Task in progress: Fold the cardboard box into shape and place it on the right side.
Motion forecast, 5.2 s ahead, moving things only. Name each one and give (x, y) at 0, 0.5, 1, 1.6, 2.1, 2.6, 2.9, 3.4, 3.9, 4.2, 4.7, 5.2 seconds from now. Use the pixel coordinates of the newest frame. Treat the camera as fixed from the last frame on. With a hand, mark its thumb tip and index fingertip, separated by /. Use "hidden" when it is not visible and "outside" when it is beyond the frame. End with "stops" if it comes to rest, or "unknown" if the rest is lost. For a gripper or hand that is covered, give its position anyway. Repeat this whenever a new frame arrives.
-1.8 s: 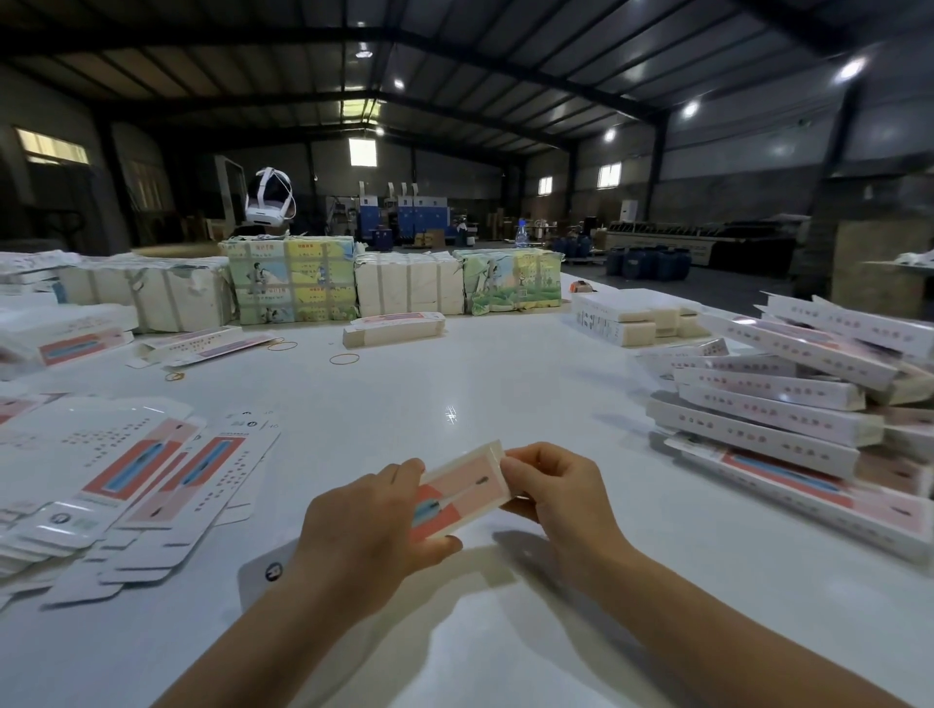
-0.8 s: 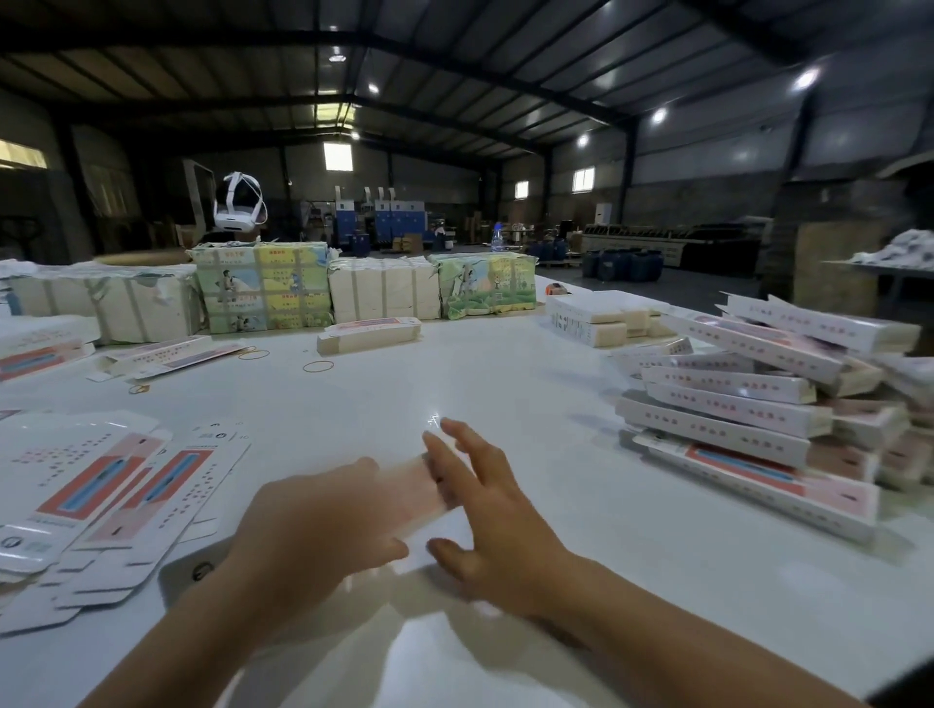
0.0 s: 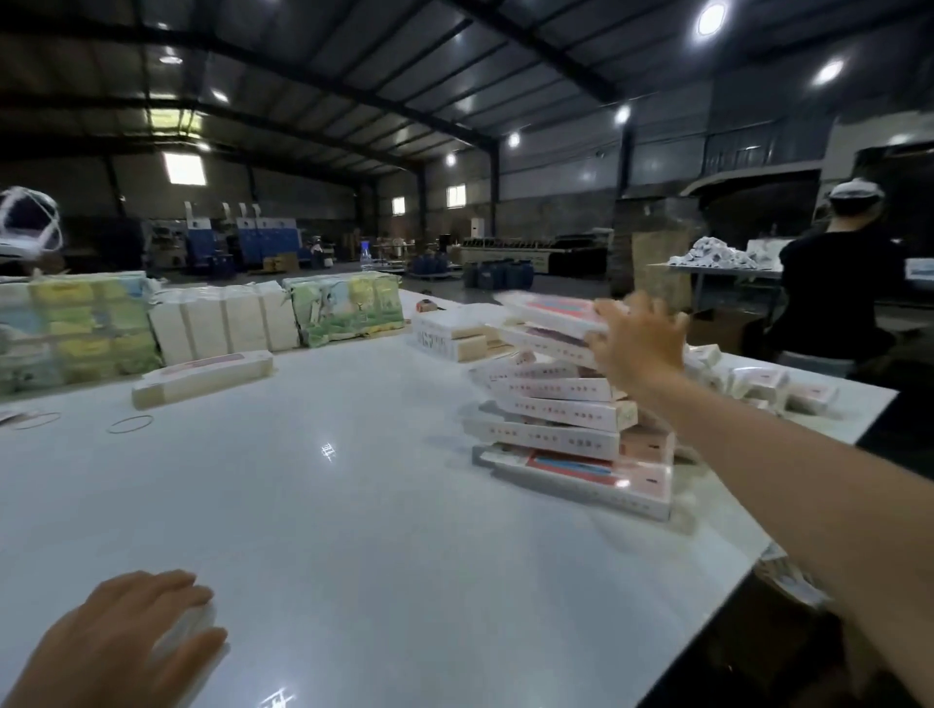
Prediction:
white and pink cardboard box: (576, 317) (564, 333) stops
white and pink cardboard box: outside outside outside outside outside (127, 647) (59, 669) (1, 676) outside outside outside outside
left hand: (223, 639)/(215, 617) (214, 631)/(210, 606) (197, 611)/(206, 603) outside outside (144, 600)/(151, 598) (254, 640)/(193, 519) (239, 646)/(170, 530) (227, 598)/(164, 543) (208, 591)/(153, 542) (231, 615)/(180, 562) (255, 627)/(203, 564)
right hand: (593, 326)/(601, 309) (430, 311)/(432, 280) (273, 568)/(274, 565) (261, 574)/(244, 555) (253, 570)/(232, 557) (306, 501)/(301, 528) (271, 539)/(259, 548) (272, 530)/(281, 496) (231, 565)/(206, 574) (271, 519)/(283, 487) (250, 558)/(239, 567) (252, 559)/(242, 543)

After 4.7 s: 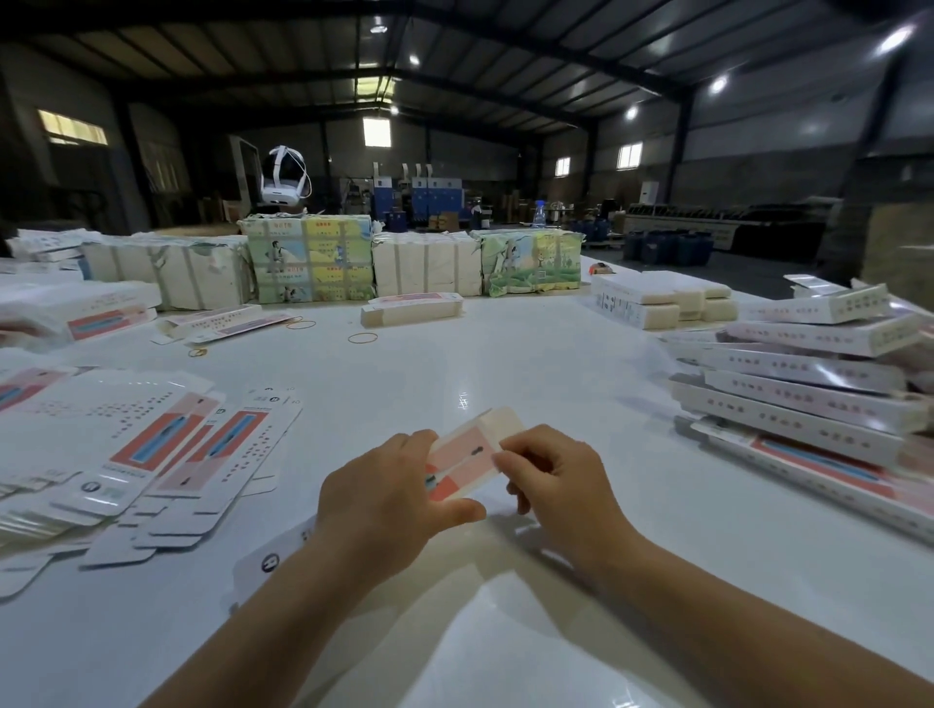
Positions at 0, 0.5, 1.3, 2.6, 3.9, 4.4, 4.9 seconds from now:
white and pink cardboard box: (391, 504) (392, 515) (404, 511) (395, 508) (397, 509) (643, 395) (839, 306)
left hand: (486, 495)/(442, 444) (500, 512)/(454, 451) (505, 509)/(459, 457) (489, 509)/(443, 443) (459, 558)/(438, 470) unknown
right hand: (498, 455)/(491, 459) (498, 457)/(492, 441) (499, 463)/(488, 455) (524, 445)/(478, 444) (466, 519)/(441, 434) unknown

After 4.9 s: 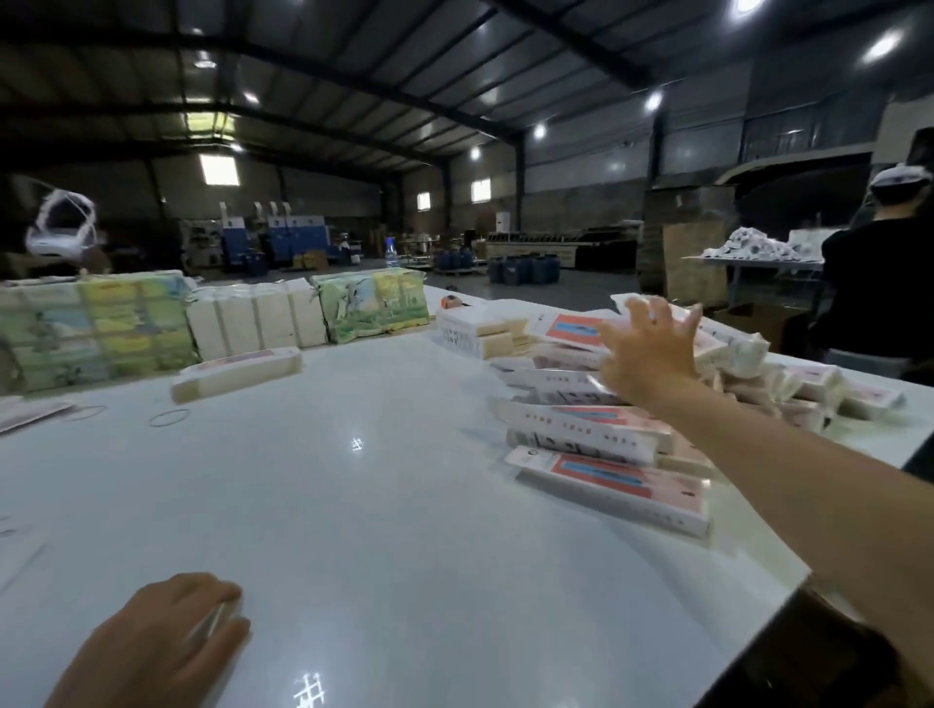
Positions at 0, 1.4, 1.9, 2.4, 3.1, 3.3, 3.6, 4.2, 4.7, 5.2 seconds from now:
white and pink cardboard box: (591, 331) hidden (540, 399) stops
white and pink cardboard box: hidden outside (148, 643) (120, 649) outside (65, 660) (76, 637) (12, 685) (31, 682) (51, 679)
left hand: (249, 626)/(256, 582) outside (161, 583)/(180, 571) (237, 661)/(206, 558) outside/(150, 672) (150, 578)/(124, 483) (237, 619)/(183, 496) (191, 597)/(143, 536) (212, 664)/(146, 576) (216, 665)/(157, 582)
right hand: (611, 356)/(599, 324) (209, 617)/(200, 622) (289, 511)/(282, 542) (284, 492)/(251, 531) (187, 623)/(145, 653) (222, 556)/(200, 596) (241, 548)/(225, 575) (272, 538)/(253, 519) (243, 560)/(214, 549) (253, 565)/(205, 584)

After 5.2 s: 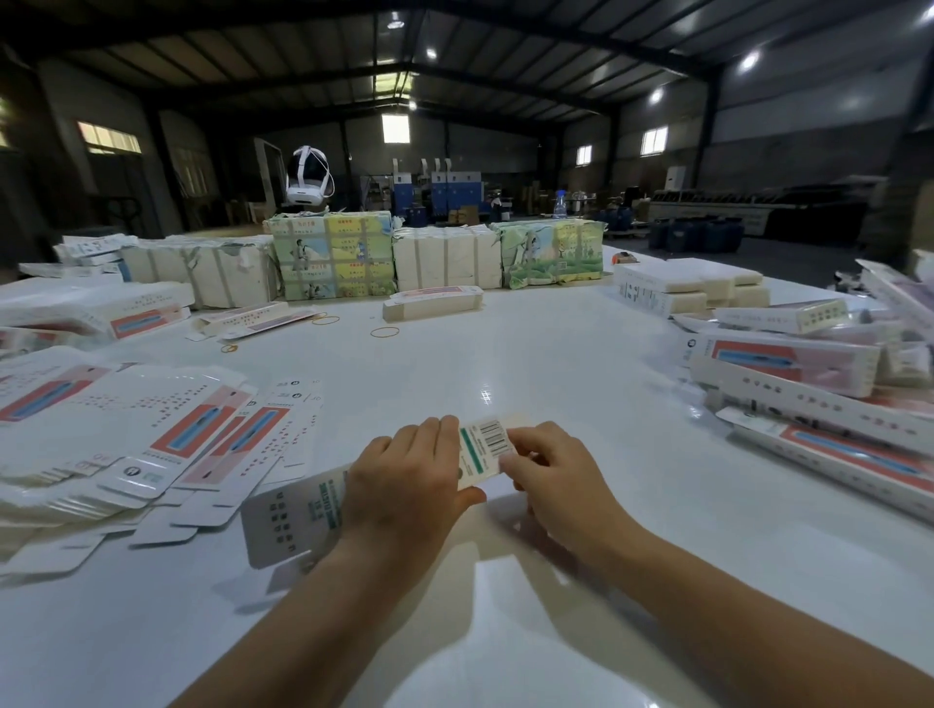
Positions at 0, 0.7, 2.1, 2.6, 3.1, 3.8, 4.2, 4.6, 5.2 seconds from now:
white and pink cardboard box: (382, 485) (399, 477) (401, 473) (402, 478) (379, 480) (549, 314) (903, 316) (916, 321) (916, 321)
left hand: (465, 519)/(429, 443) (481, 512)/(441, 440) (482, 509)/(449, 429) (484, 514)/(449, 431) (461, 517)/(428, 440) (504, 468)/(471, 442) (484, 500)/(490, 457) (476, 487)/(484, 491) (280, 439)/(213, 420)
right hand: (503, 448)/(476, 451) (504, 446)/(503, 428) (523, 429)/(525, 438) (518, 421)/(515, 429) (512, 438)/(502, 420) (613, 340)/(601, 298) outside (613, 346)/(593, 347) (500, 460)/(490, 467)

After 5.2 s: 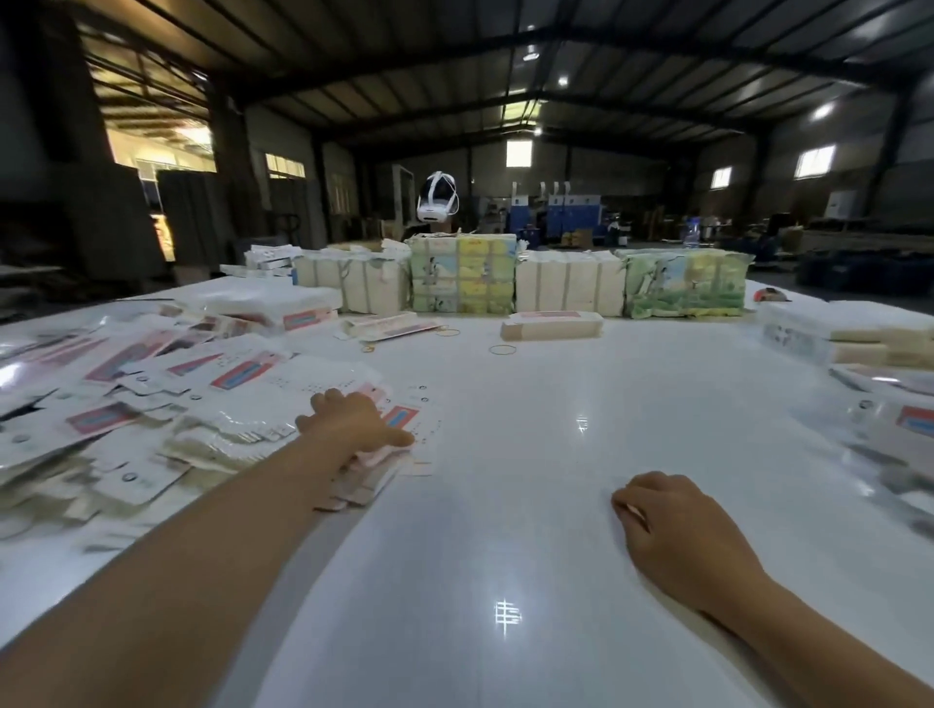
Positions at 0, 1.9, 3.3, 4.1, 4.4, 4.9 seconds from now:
white and pink cardboard box: (379, 435) (531, 519) (522, 492) (525, 486) (521, 486) (524, 477)
left hand: (413, 437)/(360, 411) (564, 469)/(567, 464) (611, 533)/(564, 463) (600, 535)/(573, 457) (600, 522)/(574, 453) (592, 522)/(572, 448)
right hand: (623, 496)/(609, 500) (646, 468)/(646, 493) (655, 474)/(658, 434) (631, 476)/(644, 445) (634, 478)/(628, 441) (645, 461)/(633, 444)

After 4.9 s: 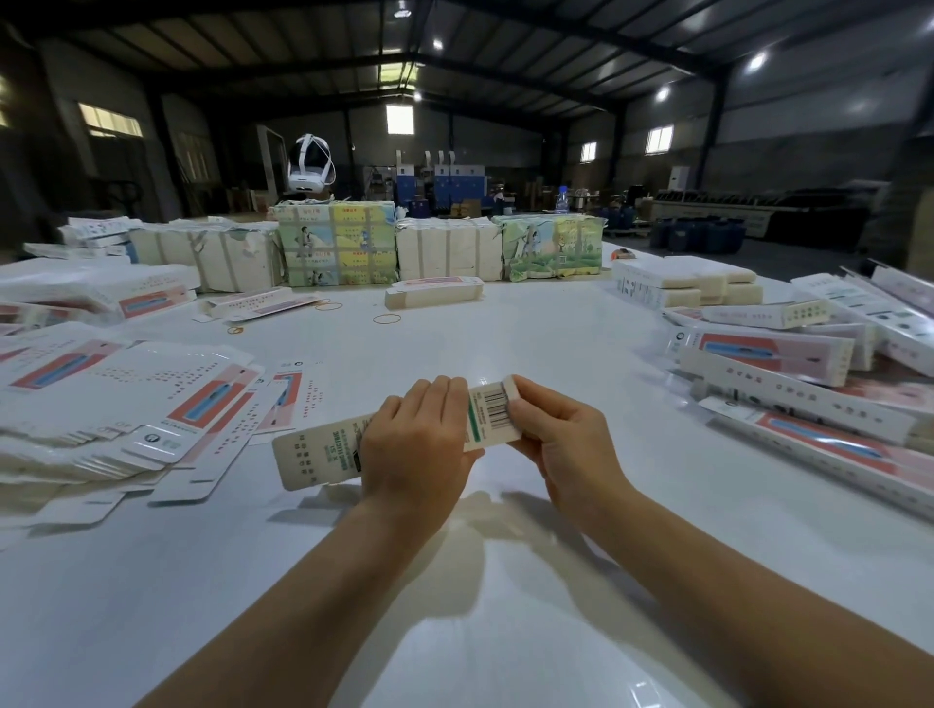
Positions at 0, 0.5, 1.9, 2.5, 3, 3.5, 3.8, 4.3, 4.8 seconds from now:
white and pink cardboard box: (400, 432) (403, 433) (382, 451) (774, 209) (884, 287) hidden hidden hidden hidden
white and pink cardboard box: (198, 401) (198, 401) (198, 401) (198, 401) (198, 401) (198, 401) (185, 401) (170, 380) (487, 467)
left hand: (468, 464)/(444, 399) (474, 465)/(449, 396) (439, 474)/(437, 418) unknown
right hand: (504, 400)/(491, 385) (516, 395)/(493, 388) (475, 456)/(496, 363) (812, 248)/(819, 214) (837, 284)/(829, 263) (528, 452)/(510, 446) (522, 454)/(508, 447) (522, 460)/(509, 454) (563, 409)/(571, 429)

